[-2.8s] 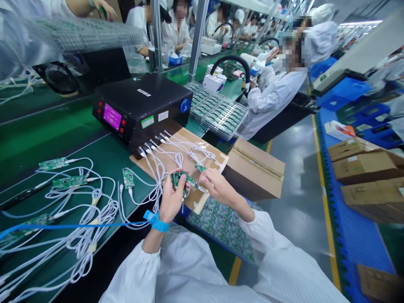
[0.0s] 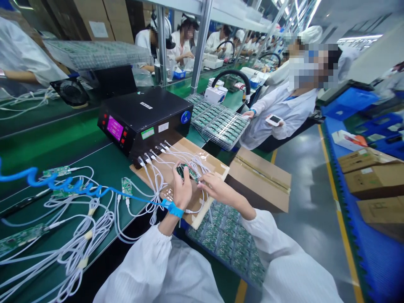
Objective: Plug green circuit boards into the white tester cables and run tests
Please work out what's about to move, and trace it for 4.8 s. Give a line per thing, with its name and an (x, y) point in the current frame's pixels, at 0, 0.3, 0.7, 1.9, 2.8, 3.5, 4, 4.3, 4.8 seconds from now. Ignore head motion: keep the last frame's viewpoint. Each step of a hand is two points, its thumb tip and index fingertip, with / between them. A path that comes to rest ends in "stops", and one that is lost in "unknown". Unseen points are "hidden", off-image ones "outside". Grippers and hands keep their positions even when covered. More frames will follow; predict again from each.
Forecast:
stack of green circuit boards: (186, 173) (180, 171) (201, 214) hidden (265, 252) (265, 259) (263, 260) (262, 265) (262, 272)
left hand: (186, 165)/(182, 162) (178, 163)/(175, 159) (207, 218)/(196, 192) (177, 262)/(173, 243) (185, 257)/(183, 244) (185, 260)/(182, 247) stops
right hand: (197, 184)/(197, 185) (199, 186)/(191, 175) (200, 204)/(192, 192) unknown

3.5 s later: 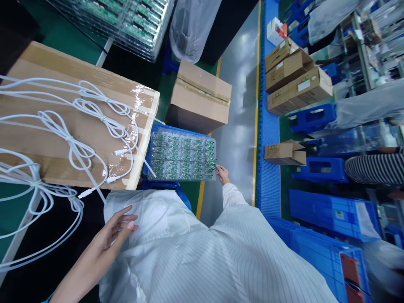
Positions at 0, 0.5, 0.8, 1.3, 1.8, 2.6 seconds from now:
stack of green circuit boards: (211, 167) (210, 169) (210, 172) (210, 176) stops
left hand: (133, 224)/(132, 209) (131, 225)/(130, 210) (132, 225)/(132, 211) (131, 226)/(132, 211) (130, 229)/(130, 212) (126, 236)/(128, 218)
right hand: (216, 163)/(217, 167) (214, 164)/(216, 167) (213, 166)/(214, 170) (215, 173)/(215, 175) (213, 175)/(214, 177) (154, 181)/(149, 180)

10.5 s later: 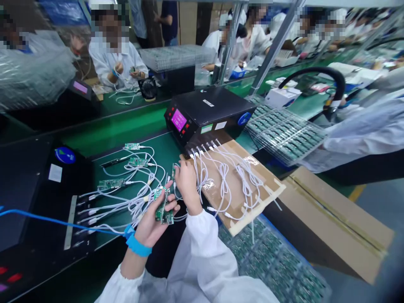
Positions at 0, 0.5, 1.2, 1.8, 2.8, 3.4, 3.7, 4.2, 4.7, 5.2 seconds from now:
bunch of green circuit boards: (164, 208) (163, 173) (166, 169) (150, 164) (148, 167) (147, 165) (153, 166) (147, 168) (145, 165) (143, 165)
white tester cable: (181, 196) (179, 197) (176, 213) (172, 210) (175, 206) (177, 207) (177, 205) (177, 205) (172, 205) (175, 203)
left hand: (165, 189)/(169, 182) (175, 169)/(168, 161) (175, 161)/(169, 160) (162, 157)/(154, 158) (158, 156)/(150, 159) (157, 158)/(151, 157) (159, 161)/(154, 156) (158, 161)/(155, 155) (154, 157)/(148, 151) (150, 156)/(143, 151)
right hand: (178, 166)/(178, 163) (179, 164)/(176, 164) (179, 179)/(174, 182) (171, 180)/(172, 182) (168, 180)/(167, 179) (169, 180)/(167, 180) (169, 181)/(170, 180) (173, 174)/(175, 167) (164, 188)/(167, 185) (168, 183)/(171, 181)

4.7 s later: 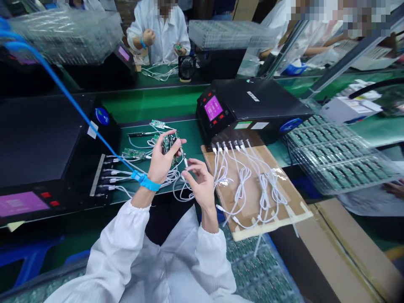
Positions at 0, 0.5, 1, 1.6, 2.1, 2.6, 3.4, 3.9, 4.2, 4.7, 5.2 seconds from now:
bunch of green circuit boards: (171, 145) (169, 143) (178, 155) (184, 161) (186, 164) (171, 151) (179, 147) (179, 148) (195, 166) (191, 165) (185, 160)
white tester cable: (184, 190) (188, 189) (190, 187) (191, 188) (191, 189) (201, 161) stops
white tester cable: (182, 199) (182, 199) (182, 199) (182, 199) (182, 199) (187, 186) (189, 199) (189, 199) (189, 199) (188, 200) (201, 186)
left hand: (183, 139)/(177, 132) (180, 136)/(172, 130) (193, 158)/(189, 142) (196, 161)/(196, 151) (198, 163)/(198, 157) (186, 148)/(183, 137) (186, 150)/(184, 143) (191, 151)/(188, 144) (209, 172)/(204, 163) (206, 166)/(198, 160) (200, 152)/(193, 153)
right hand: (183, 172)/(186, 171) (188, 168)/(190, 167) (201, 159)/(200, 150) (202, 156)/(199, 154) (202, 156)/(198, 155) (193, 189)/(187, 184) (227, 157)/(222, 158) (228, 157)/(221, 157) (232, 171)/(225, 157) (196, 196)/(189, 186) (199, 184)/(197, 178)

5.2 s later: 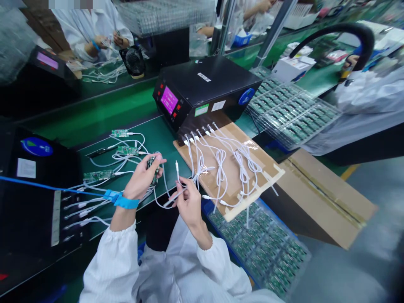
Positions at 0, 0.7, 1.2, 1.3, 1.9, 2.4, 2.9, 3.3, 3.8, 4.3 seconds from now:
bunch of green circuit boards: (153, 166) (163, 167) (165, 193) (168, 195) (168, 195) (177, 184) (156, 173) (166, 178) (161, 178) (159, 178)
white tester cable: (177, 187) (179, 193) (182, 191) (182, 193) (187, 189) (199, 186) (192, 188) (183, 195) stops
left hand: (165, 154)/(162, 155) (167, 151)/(165, 150) (173, 202)/(175, 173) (173, 206)/(176, 174) (173, 206)/(177, 180) (184, 183)/(179, 171) (151, 161)/(153, 161) (164, 168)/(162, 163) (162, 164)/(153, 160) (159, 163)/(150, 159)
right hand: (178, 185)/(175, 179) (175, 187)/(168, 187) (175, 187)/(168, 184) (175, 190)/(168, 194) (176, 187)/(175, 190) (189, 179)/(187, 188) (189, 186)/(183, 189) (176, 192)/(173, 193) (181, 194)/(177, 193) (181, 195)/(176, 192)

